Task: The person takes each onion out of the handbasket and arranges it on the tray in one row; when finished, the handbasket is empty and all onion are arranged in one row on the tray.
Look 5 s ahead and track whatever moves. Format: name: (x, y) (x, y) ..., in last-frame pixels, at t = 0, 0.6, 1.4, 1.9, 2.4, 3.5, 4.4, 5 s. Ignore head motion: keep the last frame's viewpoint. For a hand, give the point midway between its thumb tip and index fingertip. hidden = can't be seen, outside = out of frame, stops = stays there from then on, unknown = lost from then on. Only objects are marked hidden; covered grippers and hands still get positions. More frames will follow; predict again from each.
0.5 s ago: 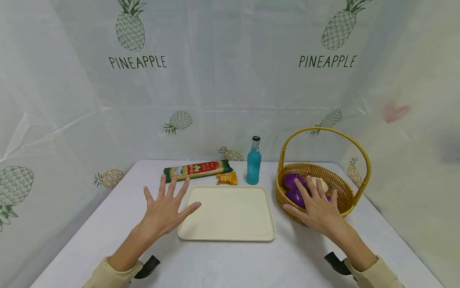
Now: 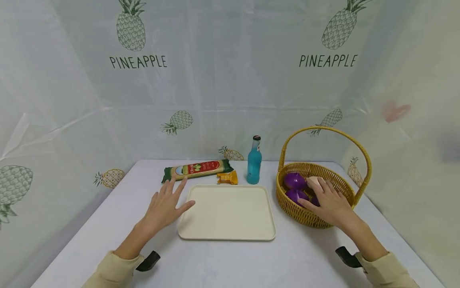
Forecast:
purple onion: (316, 201) (322, 201) (322, 202) (321, 199) (301, 183) (206, 190) (199, 188) (199, 189)
left hand: (188, 192) (184, 206) (186, 211) stops
right hand: (306, 192) (320, 203) (323, 205) (322, 201) (299, 186) (202, 192) (194, 189) (235, 182)

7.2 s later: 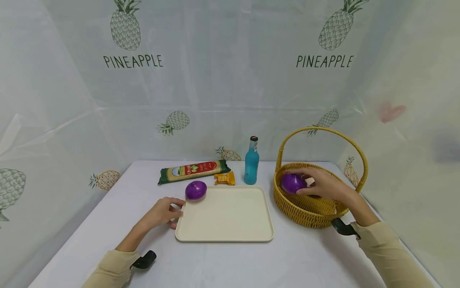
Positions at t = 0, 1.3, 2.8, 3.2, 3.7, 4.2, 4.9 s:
purple onion: (293, 184) (224, 185) (218, 190) stops
right hand: (297, 185) (224, 186) (237, 183) (278, 173) (294, 172) (294, 178) (294, 182)

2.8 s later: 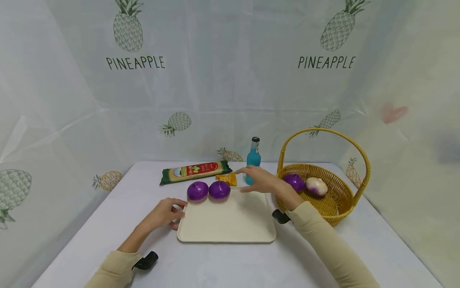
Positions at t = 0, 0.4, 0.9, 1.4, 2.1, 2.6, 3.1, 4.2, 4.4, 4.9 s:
purple onion: (294, 183) (294, 183) (294, 183) (293, 183) (294, 183) (295, 176) (289, 172) (243, 188) stops
right hand: (239, 184) (280, 174) (296, 173) (296, 179) (296, 183) (299, 176) (292, 173) (243, 192) stops

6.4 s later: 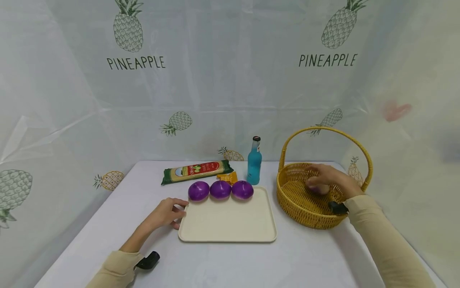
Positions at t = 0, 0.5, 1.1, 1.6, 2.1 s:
white and purple onion: (318, 186) (318, 185) (316, 180) (300, 174) (272, 176)
right hand: (309, 177) (313, 181) (311, 178) (295, 173) (265, 177)

